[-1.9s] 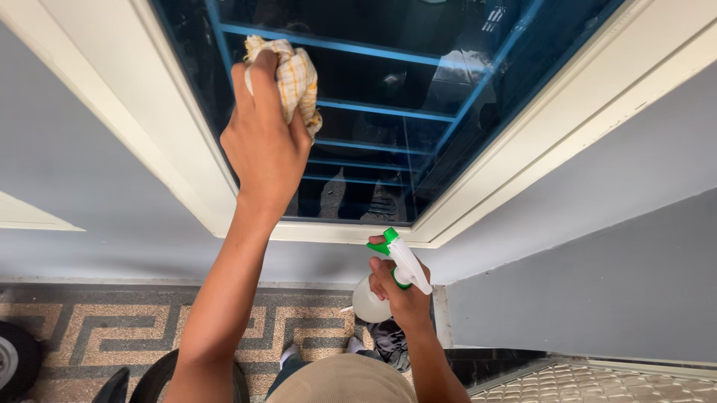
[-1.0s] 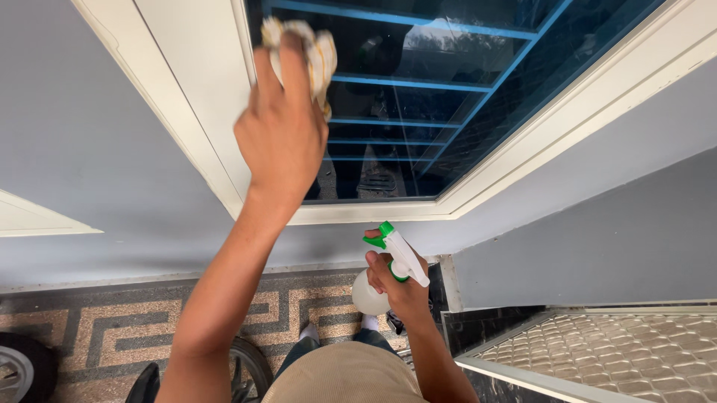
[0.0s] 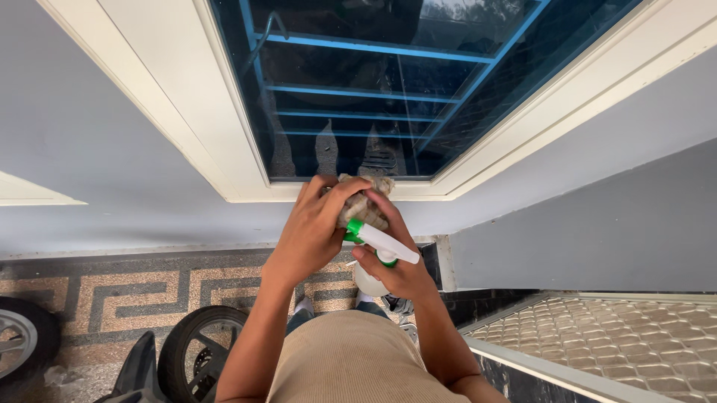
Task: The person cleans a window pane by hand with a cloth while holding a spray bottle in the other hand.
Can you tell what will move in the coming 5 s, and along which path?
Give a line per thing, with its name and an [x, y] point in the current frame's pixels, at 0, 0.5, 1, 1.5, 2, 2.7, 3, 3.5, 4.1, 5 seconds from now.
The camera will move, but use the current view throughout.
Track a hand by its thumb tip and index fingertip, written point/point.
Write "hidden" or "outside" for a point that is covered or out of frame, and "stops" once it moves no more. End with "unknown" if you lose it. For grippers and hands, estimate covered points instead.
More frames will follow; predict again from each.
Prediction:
cream checked cloth: [363, 201] [378, 180] [394, 147] [424, 132] [507, 86] [458, 72] [411, 45] [424, 42] [273, 87] outside
white and green spray bottle: [378, 255] [396, 239] [397, 215] [365, 217] [361, 226] [329, 223] [314, 227] [249, 219] [211, 228] [220, 236]
left hand: [348, 226]/[365, 184] [344, 211]/[305, 170] [393, 264]/[385, 200] [379, 254]/[371, 209] [380, 255]/[365, 206] [356, 224]/[303, 167] [337, 220]/[308, 172] [281, 203]/[249, 161] [241, 214]/[211, 163] [250, 222]/[222, 176]
right hand: [357, 253]/[370, 198] [386, 228]/[395, 195] [387, 202]/[410, 165] [383, 217]/[435, 143] [483, 87]/[561, 76] [444, 83]/[493, 58] [399, 70]/[424, 41] [418, 55]/[443, 32] [279, 101]/[275, 78] outside

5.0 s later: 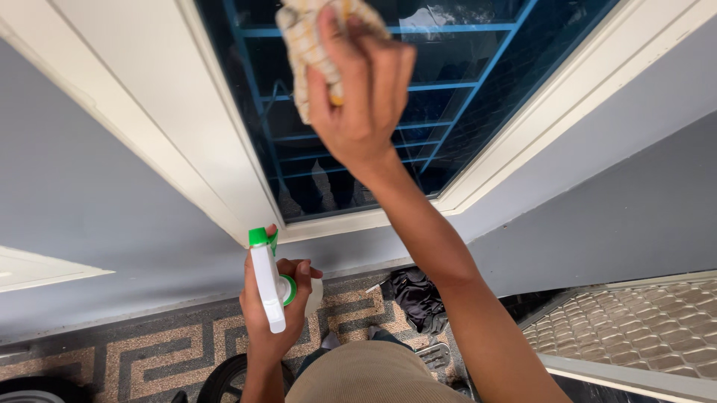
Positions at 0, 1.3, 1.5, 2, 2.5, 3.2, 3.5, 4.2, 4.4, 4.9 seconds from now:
cream checked cloth: [316, 49] [570, 48] [515, 108] [456, 170] [445, 184] [407, 114] [339, 170] [264, 66] [280, 116] [275, 51]
white and green spray bottle: [279, 285] [448, 249] [452, 244] [451, 237] [439, 246] [377, 262] [327, 260] [257, 276] [257, 272] [266, 273]
left hand: [303, 266]/[272, 227] [463, 241]/[440, 205] [468, 239]/[441, 206] [464, 235]/[437, 208] [454, 243]/[423, 217] [393, 250]/[366, 221] [344, 250]/[314, 219] [279, 261]/[250, 225] [280, 259]/[253, 223] [291, 262]/[266, 223]
right hand: [316, 55]/[329, 23] [560, 57]/[599, 32] [510, 113]/[528, 103] [449, 177]/[462, 170] [442, 190]/[452, 184] [405, 126]/[417, 111] [342, 176]/[343, 167] [274, 70]/[270, 40] [287, 126]/[284, 109] [284, 48]/[283, 14]

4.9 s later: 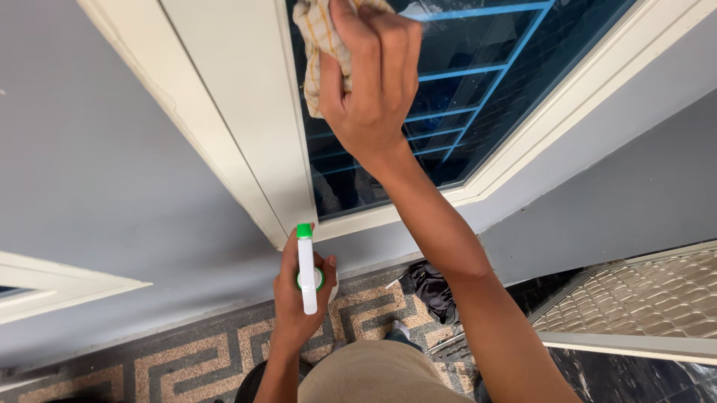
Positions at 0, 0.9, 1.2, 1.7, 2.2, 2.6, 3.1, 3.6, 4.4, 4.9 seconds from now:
cream checked cloth: [325, 45] [383, 17] [535, 4] [583, 43] [552, 67] [473, 153] [476, 132] [421, 109] [408, 81] [323, 135]
white and green spray bottle: [309, 274] [357, 259] [391, 249] [465, 228] [470, 227] [471, 228] [455, 235] [405, 245] [343, 258] [315, 267]
left hand: [331, 262]/[305, 224] [373, 245]/[349, 209] [407, 238]/[385, 203] [477, 220]/[457, 185] [481, 220]/[459, 190] [484, 221]/[459, 195] [467, 227]/[442, 200] [417, 235]/[388, 209] [358, 245]/[330, 217] [331, 252]/[303, 223]
right hand: [329, 42]/[339, 5] [386, 14]/outside outside [579, 53]/[610, 27] [548, 77]/[570, 58] [473, 161]/[480, 153] [478, 138]/[484, 130] [420, 121]/[429, 108] [410, 89]/[425, 71] [329, 144]/[330, 132]

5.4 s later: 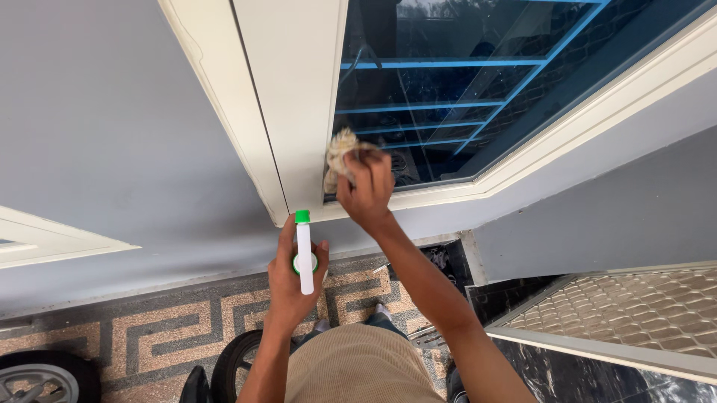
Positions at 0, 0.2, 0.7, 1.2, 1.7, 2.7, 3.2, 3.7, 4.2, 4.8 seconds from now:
cream checked cloth: [342, 157] [357, 91] [335, 182] [329, 199] [385, 194] [502, 146] [415, 163] [451, 117] [376, 168] [408, 112]
white and green spray bottle: [306, 259] [302, 259] [313, 252] [324, 253] [358, 246] [436, 246] [418, 243] [367, 250] [335, 256] [341, 257]
left hand: [324, 247]/[297, 212] [322, 246]/[294, 212] [329, 245]/[304, 211] [340, 249]/[316, 216] [373, 244]/[350, 212] [449, 237]/[427, 210] [431, 233]/[408, 202] [382, 239]/[358, 207] [352, 246]/[328, 212] [359, 247]/[337, 211]
right hand: [344, 162]/[346, 154] [359, 110]/[368, 94] [335, 189]/[337, 184] [328, 207]/[332, 206] [388, 201]/[391, 197] [504, 150]/[516, 143] [416, 171]/[419, 163] [453, 128]/[466, 117] [374, 169]/[381, 168] [407, 129]/[419, 115]

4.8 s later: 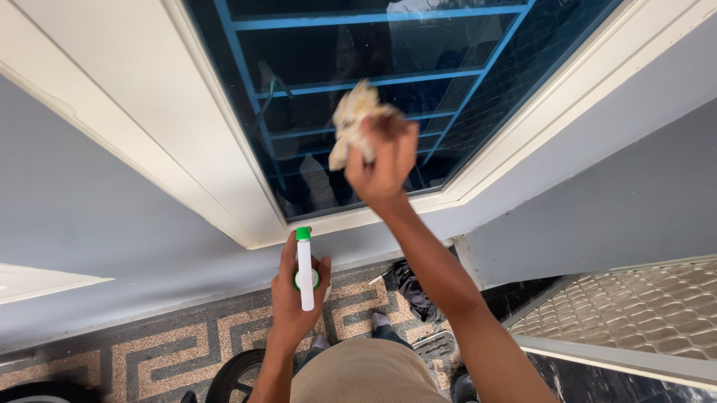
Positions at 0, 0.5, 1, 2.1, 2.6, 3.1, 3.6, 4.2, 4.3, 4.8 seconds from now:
cream checked cloth: [356, 121] [418, 144] [437, 125] [548, 80] [518, 110] [540, 94] [472, 168] [474, 172] [483, 162] [459, 164]
white and green spray bottle: [307, 275] [345, 266] [373, 255] [457, 230] [472, 231] [470, 231] [468, 235] [466, 242] [463, 244] [470, 232]
left hand: [326, 263]/[300, 228] [363, 255]/[336, 220] [389, 243]/[363, 210] [471, 221]/[448, 189] [484, 223]/[460, 193] [482, 222]/[457, 194] [480, 229]/[455, 203] [479, 236]/[452, 210] [476, 237]/[449, 212] [483, 227]/[457, 200]
right hand: [360, 139]/[366, 124] [422, 146]/[428, 138] [439, 132]/[448, 127] [548, 88]/[568, 77] [517, 115]/[532, 107] [538, 99]/[555, 91] [471, 173]/[481, 168] [472, 177]/[484, 173] [481, 166]/[493, 161] [461, 171]/[466, 164]

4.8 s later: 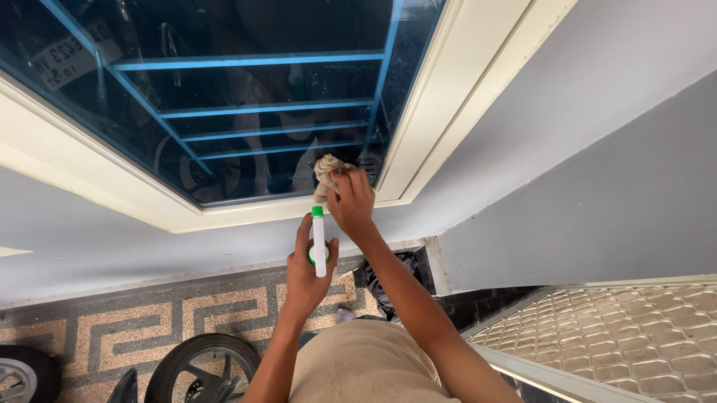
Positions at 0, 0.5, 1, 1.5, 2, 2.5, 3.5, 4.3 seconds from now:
cream checked cloth: [329, 175] [372, 154] [362, 182] [328, 198] [252, 207] [188, 204] [167, 183] [303, 181]
white and green spray bottle: [319, 247] [318, 251] [321, 251] [288, 258] [211, 265] [147, 272] [131, 274] [198, 264]
left hand: [335, 243]/[312, 213] [334, 248]/[311, 217] [335, 248]/[312, 217] [302, 254]/[279, 226] [225, 260]/[201, 232] [163, 265]/[139, 235] [150, 267]/[124, 234] [217, 261]/[194, 226]
right hand: [335, 183]/[334, 176] [376, 158]/[383, 154] [363, 189]/[369, 185] [329, 202]/[335, 200] [255, 213]/[257, 209] [196, 213]/[191, 207] [184, 189]/[170, 184] [308, 188]/[309, 184]

